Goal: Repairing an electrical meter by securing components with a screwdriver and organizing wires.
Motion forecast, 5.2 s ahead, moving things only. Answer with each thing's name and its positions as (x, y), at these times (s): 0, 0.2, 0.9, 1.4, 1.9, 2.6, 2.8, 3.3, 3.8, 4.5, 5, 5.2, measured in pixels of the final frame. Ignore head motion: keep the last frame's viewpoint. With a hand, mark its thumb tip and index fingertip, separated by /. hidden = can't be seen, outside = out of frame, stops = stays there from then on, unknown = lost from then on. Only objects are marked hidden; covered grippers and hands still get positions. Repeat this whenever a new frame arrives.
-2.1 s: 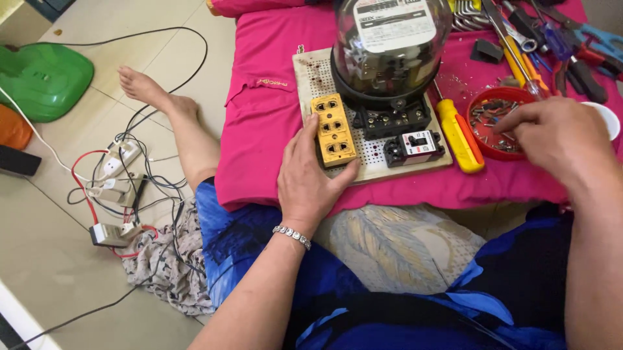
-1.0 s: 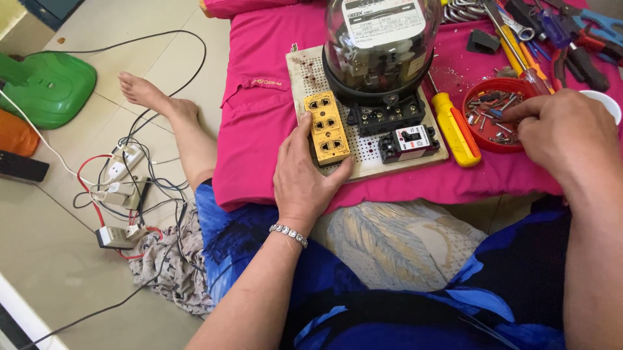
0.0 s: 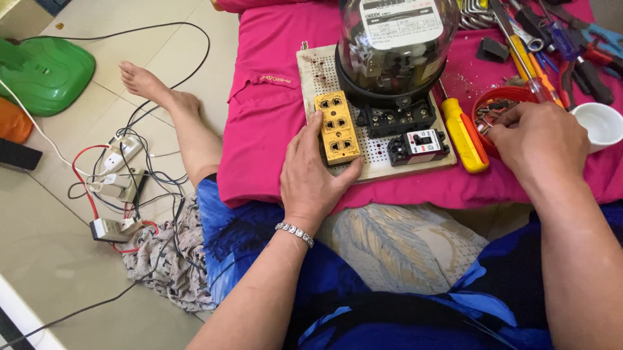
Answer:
long screwdriver with translucent red handle: (530, 77) (530, 77) (530, 77) (530, 77) (530, 77) (530, 77) (530, 77) (519, 71) outside (384, 53) (345, 20) (345, 2)
small metal screw: hidden (502, 108) (337, 132) (339, 133) (335, 138) (335, 138) (335, 138) (335, 138) (335, 138) hidden hidden hidden
left hand: (357, 163)/(316, 114) (357, 163)/(315, 114) (360, 164)/(318, 116) (360, 165)/(317, 115) (355, 162)/(313, 115) (354, 164)/(312, 117) (355, 165)/(313, 117) (354, 166)/(313, 120) (355, 167)/(312, 122) (334, 139)/(336, 128) (332, 122)/(332, 109) (329, 112)/(331, 99)
right hand: (503, 129)/(510, 127) (510, 115)/(516, 111) (343, 134)/(344, 130) (348, 145)/(346, 133) (389, 121)/(387, 112) (538, 106)/(541, 99) (542, 114)/(547, 103) (537, 115)/(555, 108) outside outside (331, 75)/(327, 72) (330, 59)/(326, 54)

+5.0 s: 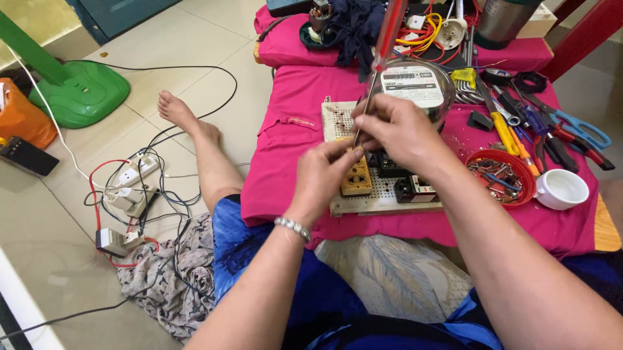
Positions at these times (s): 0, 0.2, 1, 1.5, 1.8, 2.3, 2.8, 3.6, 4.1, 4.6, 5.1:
long screwdriver with translucent red handle: (375, 78) (376, 65) (368, 73) (366, 79) (366, 78) (367, 79) (367, 83) (363, 83) (367, 82) (369, 75) (375, 92)
left hand: (355, 155)/(355, 145) (353, 147)/(355, 137) (353, 142)/(357, 135) (351, 143)/(356, 135) (351, 142)/(356, 135) (353, 143)/(359, 137) (355, 145)/(360, 139) (355, 147)/(357, 139) (353, 145)/(359, 142) (360, 151)/(358, 142) (360, 163)/(360, 154)
right hand: (361, 118)/(356, 115) (362, 106)/(358, 101) (364, 112)/(359, 111) (363, 112)/(362, 113) (361, 116)/(361, 115) (361, 116)/(361, 117) (362, 122)/(359, 117) (355, 123)/(360, 119) (361, 117)/(362, 118) (365, 121)/(359, 123) (367, 135)/(361, 136)

